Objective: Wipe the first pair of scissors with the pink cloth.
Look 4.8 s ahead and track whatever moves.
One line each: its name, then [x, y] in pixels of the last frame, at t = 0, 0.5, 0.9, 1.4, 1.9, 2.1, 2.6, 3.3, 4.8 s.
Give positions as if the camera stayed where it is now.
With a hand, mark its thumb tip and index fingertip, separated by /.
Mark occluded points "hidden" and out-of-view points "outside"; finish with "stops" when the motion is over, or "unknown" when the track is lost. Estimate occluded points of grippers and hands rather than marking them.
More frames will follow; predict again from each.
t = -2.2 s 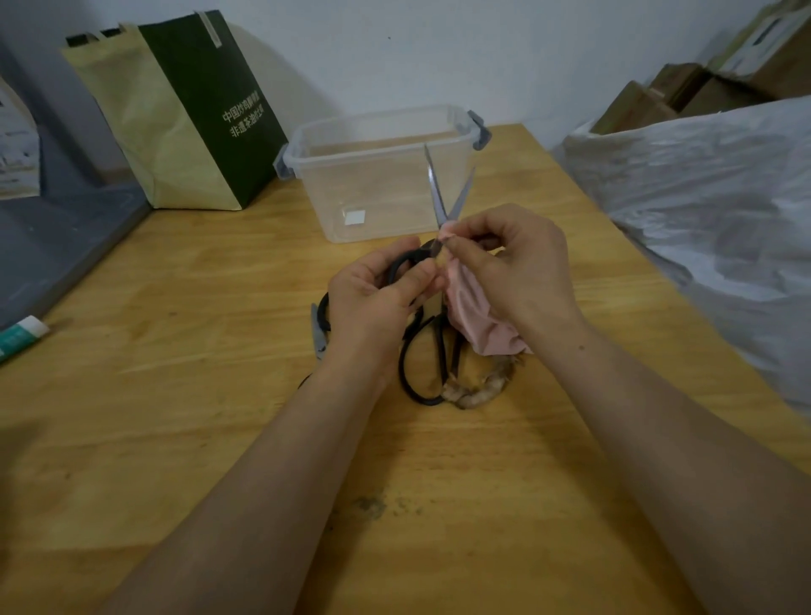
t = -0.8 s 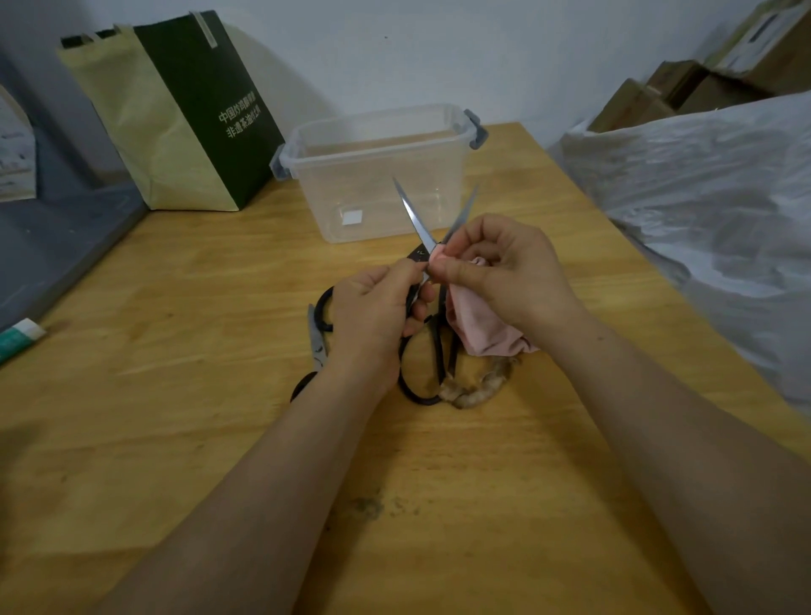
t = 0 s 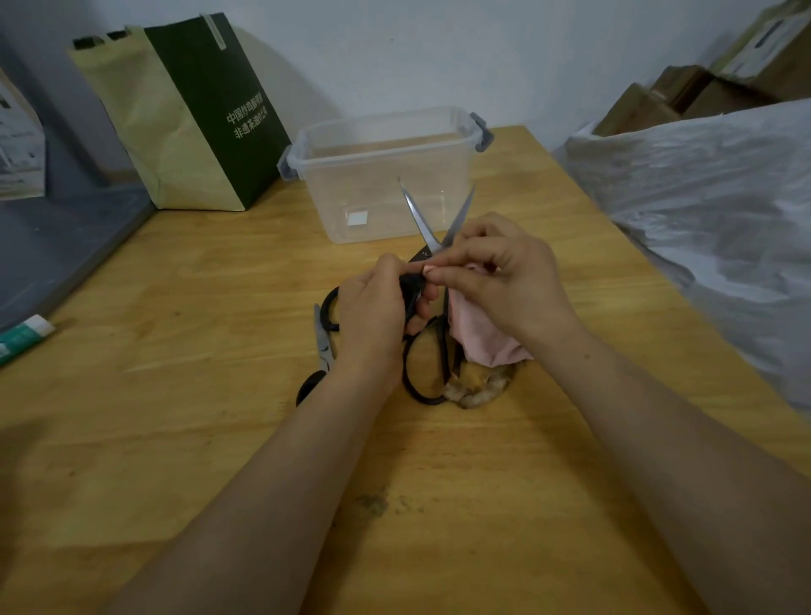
black-handled scissors with pink wrap: [438, 255] [442, 255] [447, 250] [449, 255] [443, 251] [443, 250] [443, 249] [447, 251] [250, 269]
pink cloth: [483, 325] [484, 320] [485, 322] [489, 324] [491, 323] [487, 319] [487, 319] [495, 319] [496, 309]
left hand: [403, 266]/[436, 273] [407, 267]/[433, 274] [416, 269]/[447, 281] [420, 269]/[446, 289] [415, 269]/[433, 294] [419, 271]/[435, 304] [420, 265]/[435, 300] [420, 270]/[437, 301] [251, 301]/[247, 276]
right hand: [427, 274]/[425, 256] [451, 235]/[451, 230] [436, 264]/[447, 254] [441, 275]/[458, 263] [440, 264]/[444, 256] [436, 241]/[446, 238] [434, 247]/[453, 236] [439, 259]/[475, 240] [469, 229]/[471, 227]

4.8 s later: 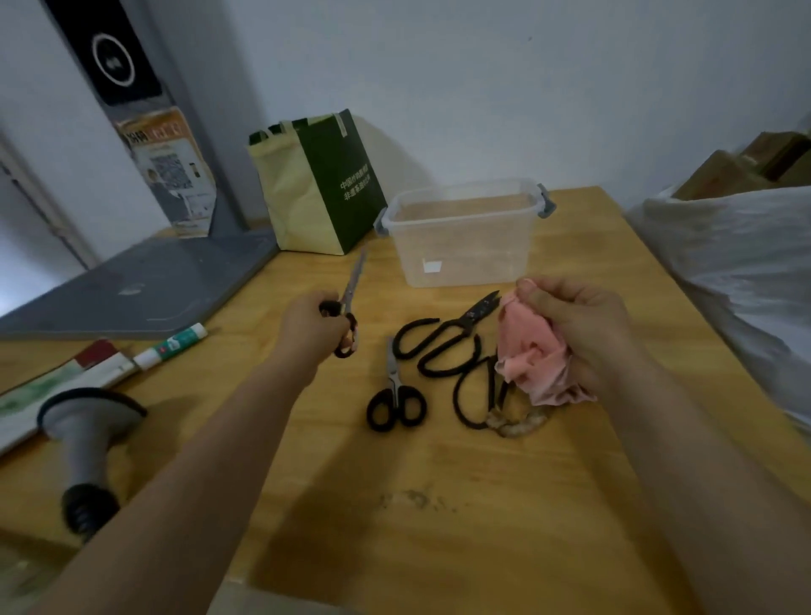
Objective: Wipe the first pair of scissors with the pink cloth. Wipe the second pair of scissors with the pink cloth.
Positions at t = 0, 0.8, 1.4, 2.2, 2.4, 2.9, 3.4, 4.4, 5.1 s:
black-handled scissors with pink wrap: [346, 304] [346, 340] stops
plain black-handled scissors: [394, 380] [396, 392] [400, 330] [479, 286] [477, 295] [487, 311] [483, 310] [495, 314] [491, 313]
pink cloth: [536, 355] [531, 355] [524, 360] [536, 373] [547, 367] [589, 302] [546, 358] [557, 365] [548, 362]
left hand: [344, 329]/[343, 310] [463, 394]/[398, 379] [395, 328]/[407, 335] [494, 319]/[503, 315] [484, 322]/[490, 321] [495, 323]/[500, 337] [494, 324]/[494, 338] [507, 335]/[508, 345] [504, 332]/[506, 342]
right hand: [516, 287]/[519, 285] [512, 297]/[515, 301] [501, 308]/[499, 308] [495, 323]/[499, 319] [509, 321]/[511, 313] [612, 231]/[606, 203] [494, 319]/[492, 303] [483, 314]/[514, 306] [479, 311]/[503, 294]

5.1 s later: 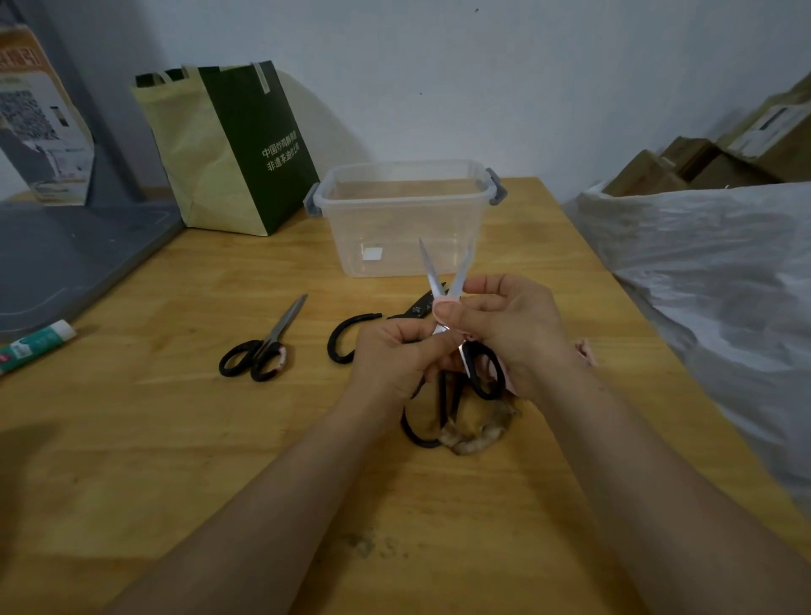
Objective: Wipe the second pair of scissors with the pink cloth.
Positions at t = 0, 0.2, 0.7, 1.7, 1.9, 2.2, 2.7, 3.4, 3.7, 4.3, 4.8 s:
plain black-handled scissors: [446, 312] [452, 313] [451, 319] [451, 311] [450, 309] [458, 313] [454, 322] [451, 323] [451, 322] [453, 325] [450, 333]
pink cloth: [507, 368] [507, 371] [500, 370] [501, 364] [507, 361] [502, 350] [502, 352] [496, 352] [496, 354] [496, 351] [546, 308]
left hand: [459, 333]/[461, 345] [460, 335]/[459, 352] [462, 341]/[461, 354] [464, 336]/[459, 354] [466, 333]/[460, 352] [471, 336]/[468, 347] [469, 337]/[466, 354] [462, 336]/[458, 354] [460, 339]/[455, 356] [464, 339]/[461, 352] [461, 355]/[435, 374]
right hand: [432, 309]/[457, 289] [438, 324]/[454, 290] [433, 320]/[449, 293] [433, 311]/[453, 296] [436, 310]/[445, 297] [446, 290]/[458, 288] [451, 302]/[468, 284] [449, 295]/[469, 297] [448, 299]/[466, 304] [454, 295]/[473, 303] [568, 218]/[584, 214]

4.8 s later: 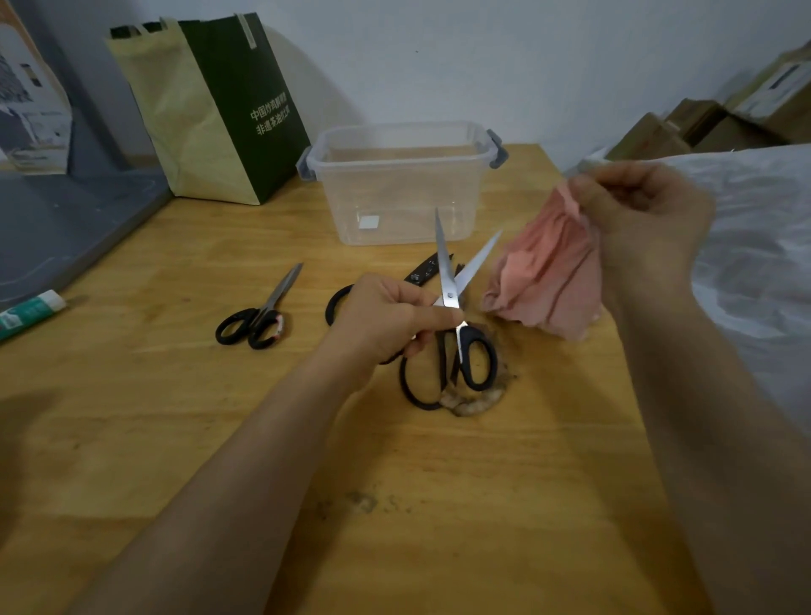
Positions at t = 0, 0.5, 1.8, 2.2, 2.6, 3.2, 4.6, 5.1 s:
plain black-handled scissors: [451, 297] [442, 303] [448, 268] [444, 266] [446, 268] [441, 263] [433, 259] [409, 249]
pink cloth: [549, 270] [527, 312] [495, 323] [492, 322] [488, 325] [488, 328] [479, 325] [475, 335]
left hand: [462, 318]/[436, 338] [453, 331]/[437, 315] [439, 285]/[451, 272] [438, 281]/[441, 272] [434, 284]/[441, 272] [431, 279]/[438, 266] [423, 276]/[435, 267] [404, 263]/[416, 258]
right hand: [574, 175]/[591, 170] [472, 285]/[467, 256] [447, 276]/[452, 286] [445, 274]/[449, 292] [441, 278]/[448, 294] [441, 279]/[448, 294] [433, 267]/[437, 275] [420, 290]/[423, 293]

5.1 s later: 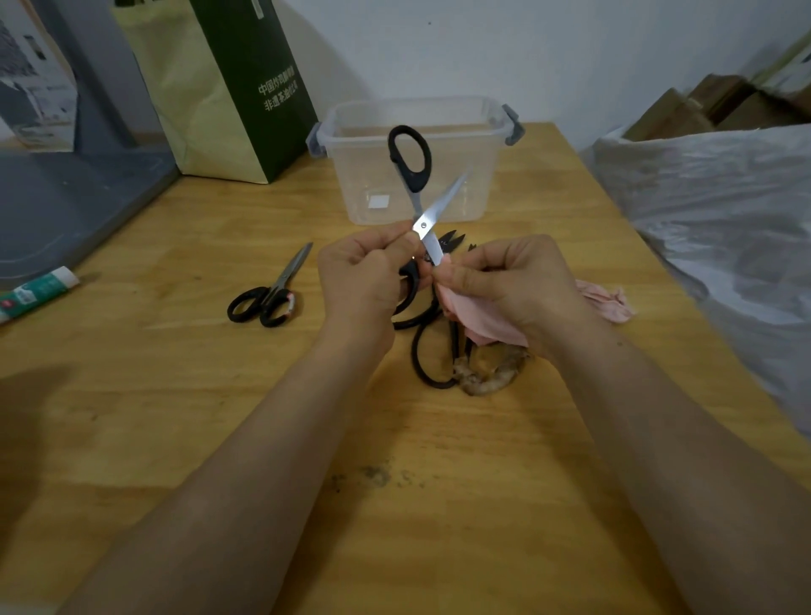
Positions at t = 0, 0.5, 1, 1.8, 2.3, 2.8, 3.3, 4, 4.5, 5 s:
plain black-handled scissors: [423, 226] [421, 230] [440, 244] [456, 243] [460, 244] [466, 245] [461, 248] [463, 253] [466, 259] [415, 222]
pink cloth: [489, 314] [499, 310] [529, 280] [497, 296] [501, 299] [512, 296] [507, 305] [510, 299] [523, 292] [531, 280]
left hand: [417, 241]/[431, 235] [415, 244]/[431, 238] [430, 253]/[439, 251] [446, 254]/[452, 238] [452, 258]/[466, 248] [455, 259]/[471, 250] [452, 260]/[468, 257] [451, 261]/[468, 262] [452, 265]/[470, 270] [414, 243]/[428, 218]
right hand: [434, 268]/[437, 271] [461, 252]/[466, 252] [528, 198]/[536, 175] [460, 249]/[468, 248] [466, 243]/[463, 258] [485, 224]/[489, 239] [468, 247]/[462, 261] [475, 242]/[472, 255] [502, 224]/[497, 241] [534, 203]/[527, 220]

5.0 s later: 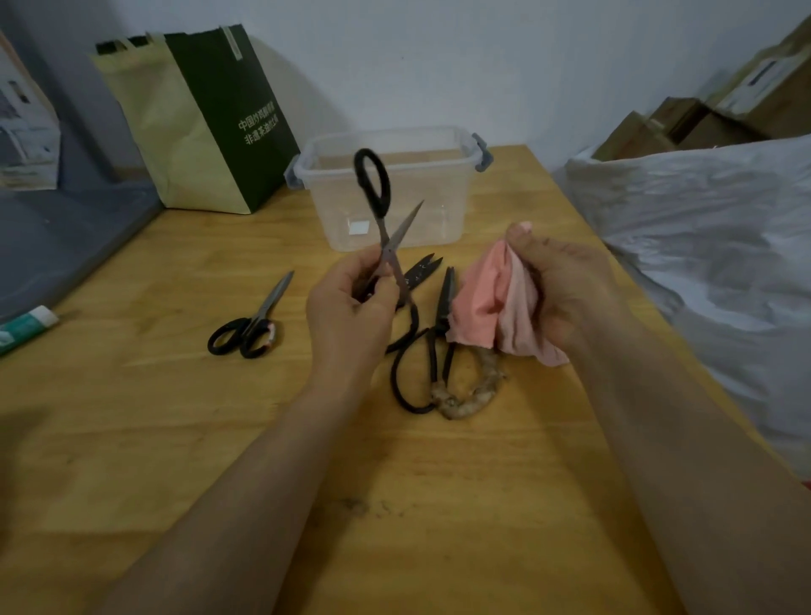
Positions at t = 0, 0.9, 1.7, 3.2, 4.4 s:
plain black-handled scissors: [388, 251] [405, 263] [422, 282] [422, 282] [423, 275]
pink cloth: [503, 302] [490, 326] [562, 328] [549, 329] [557, 331]
left hand: [388, 271]/[399, 248] [401, 273]/[412, 282] [415, 295]/[428, 299] [444, 300]/[437, 300] [446, 293]/[432, 287]
right hand: [501, 229]/[496, 245] [473, 251]/[467, 267] [424, 291]/[424, 274] [413, 266]/[422, 272] [423, 262]/[437, 268]

